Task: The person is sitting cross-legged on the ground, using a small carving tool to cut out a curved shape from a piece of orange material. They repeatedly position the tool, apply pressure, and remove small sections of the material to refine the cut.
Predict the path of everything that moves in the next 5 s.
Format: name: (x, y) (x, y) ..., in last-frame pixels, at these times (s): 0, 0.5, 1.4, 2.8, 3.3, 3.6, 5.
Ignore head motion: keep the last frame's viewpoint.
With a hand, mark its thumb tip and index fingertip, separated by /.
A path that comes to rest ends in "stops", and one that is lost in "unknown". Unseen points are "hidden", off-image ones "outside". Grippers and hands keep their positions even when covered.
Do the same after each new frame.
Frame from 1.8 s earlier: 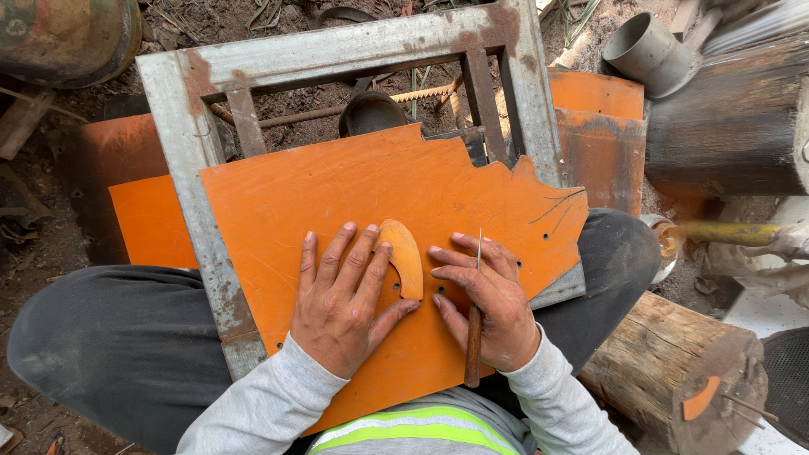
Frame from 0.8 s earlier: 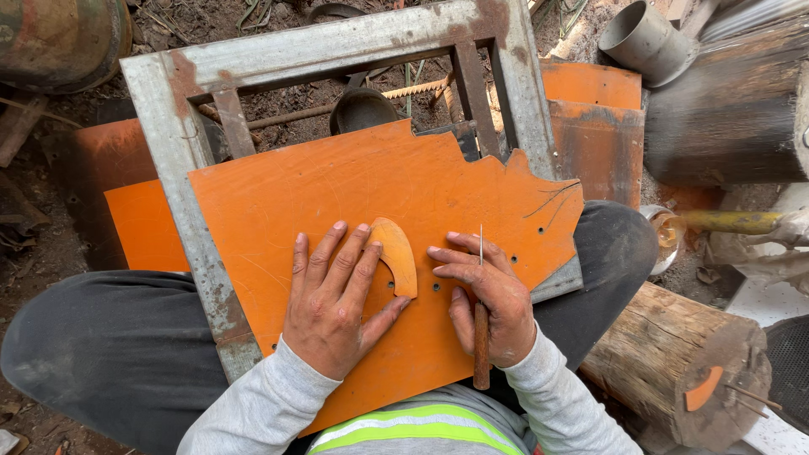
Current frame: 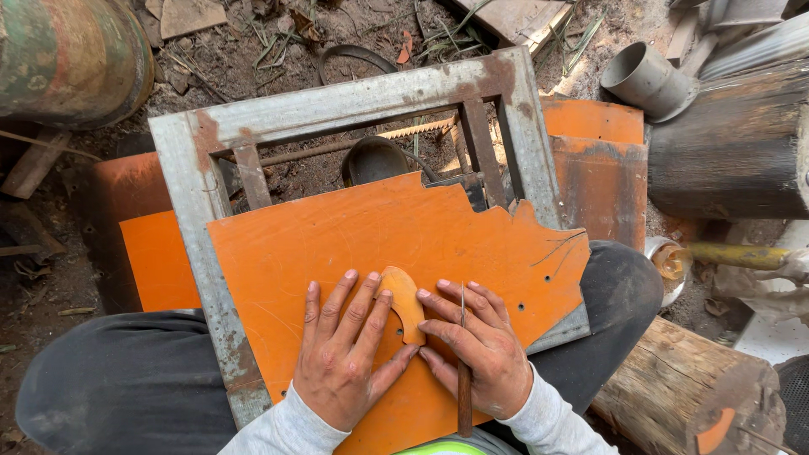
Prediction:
small curved orange template: (406, 303) (405, 301) (407, 301) (397, 311) (401, 307) (399, 302) (387, 288)
wooden-handled scribing tool: (464, 373) (464, 372) (485, 360) (449, 365) (451, 368) (502, 333) (402, 234)
left hand: (407, 350)/(385, 291) (409, 348)/(386, 290) (408, 347)/(386, 294) (382, 357)/(354, 303) (400, 355)/(400, 312) (408, 353)/(399, 307) (419, 347)/(412, 310)
right hand: (427, 351)/(427, 326) (425, 351)/(426, 325) (447, 329)/(451, 308) (409, 339)/(417, 323) (415, 339)/(419, 326) (452, 303)/(434, 274) (378, 281)/(378, 279)

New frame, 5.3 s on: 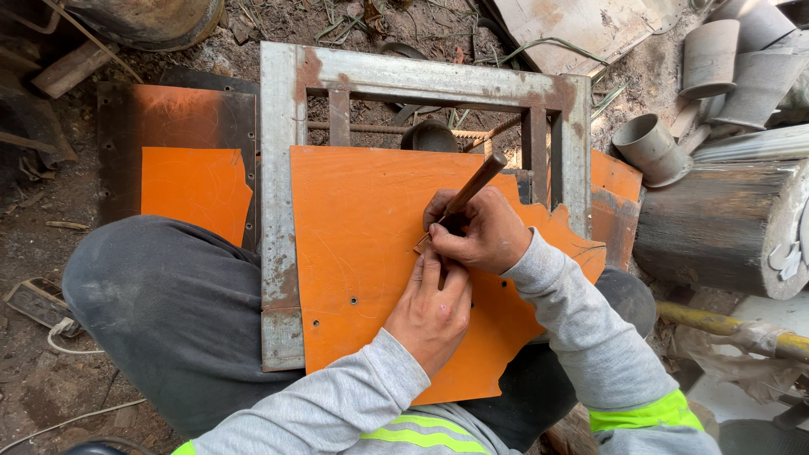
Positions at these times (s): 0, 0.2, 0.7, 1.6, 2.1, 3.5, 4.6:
small curved orange template: (432, 245) (431, 245) (440, 238) (457, 270) (444, 262) (443, 254) (447, 270)
wooden-handled scribing tool: (466, 193) (475, 196) (500, 188) (532, 327) (474, 320) (476, 322) (519, 307)
left hand: (449, 302)/(451, 271) (451, 299)/(448, 268) (452, 297)/(448, 270) (453, 310)/(441, 228) (442, 303)/(426, 229) (438, 312)/(435, 243) (449, 310)/(432, 241)
right hand: (434, 233)/(433, 231) (442, 232)/(439, 226) (458, 215)/(458, 215) (489, 301)/(488, 290) (447, 294)/(442, 281) (447, 294)/(443, 284) (469, 299)/(466, 299)

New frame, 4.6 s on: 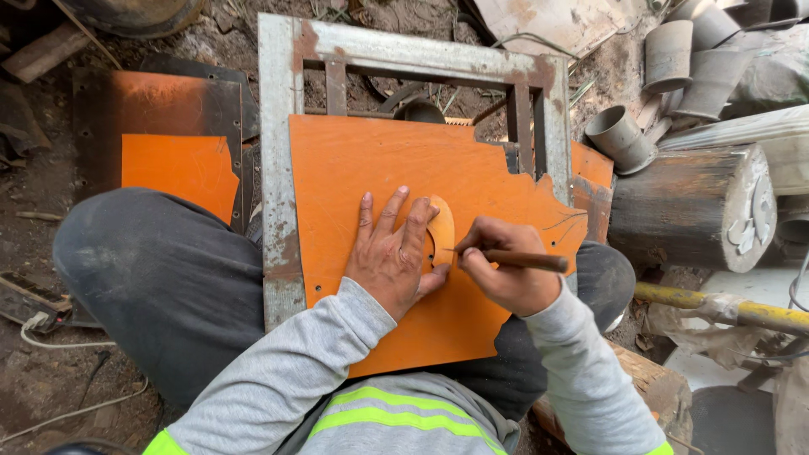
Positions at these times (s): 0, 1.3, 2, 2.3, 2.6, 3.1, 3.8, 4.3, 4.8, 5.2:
small curved orange template: (441, 229) (441, 219) (450, 228) (451, 228) (453, 228) (452, 226) (450, 228) (449, 222) (381, 193) (377, 195)
wooden-handled scribing tool: (511, 258) (503, 208) (548, 309) (547, 309) (527, 322) (502, 316) (515, 325) (538, 310) (603, 282) (588, 241)
left hand: (443, 269)/(426, 199) (440, 275)/(441, 210) (443, 251)/(447, 227) (444, 251)/(447, 227) (443, 251)/(448, 228) (446, 251)/(446, 227) (444, 254)/(447, 228) (442, 249)/(442, 220) (371, 211)/(365, 203) (372, 211)/(365, 159)
right hand: (463, 253)/(460, 254) (462, 229)/(458, 234) (507, 291)/(499, 286) (506, 288)/(496, 283) (492, 295)/(486, 287) (468, 284)/(466, 276) (486, 291)/(482, 287) (498, 283)/(494, 280) (604, 234)/(586, 229) (587, 207)/(582, 202)

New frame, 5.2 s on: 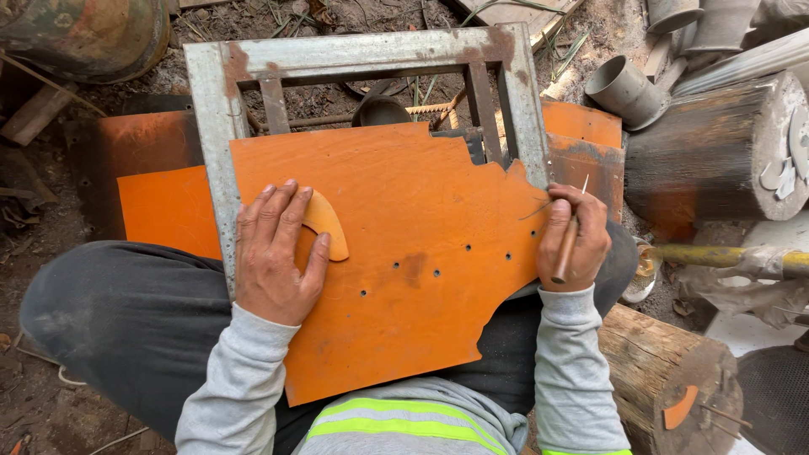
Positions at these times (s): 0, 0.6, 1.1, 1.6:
small curved orange template: (324, 222) (317, 242) (310, 250) (310, 252)
wooden-handled scribing tool: (569, 236) (508, 282) (470, 302) (468, 293)
left hand: (322, 239)/(303, 188) (309, 256)/(311, 219) (332, 251)/(311, 218) (334, 254)/(313, 219)
right hand: (563, 200)/(558, 194) (462, 250)/(463, 239) (434, 269)/(427, 263) (427, 266)/(418, 261)

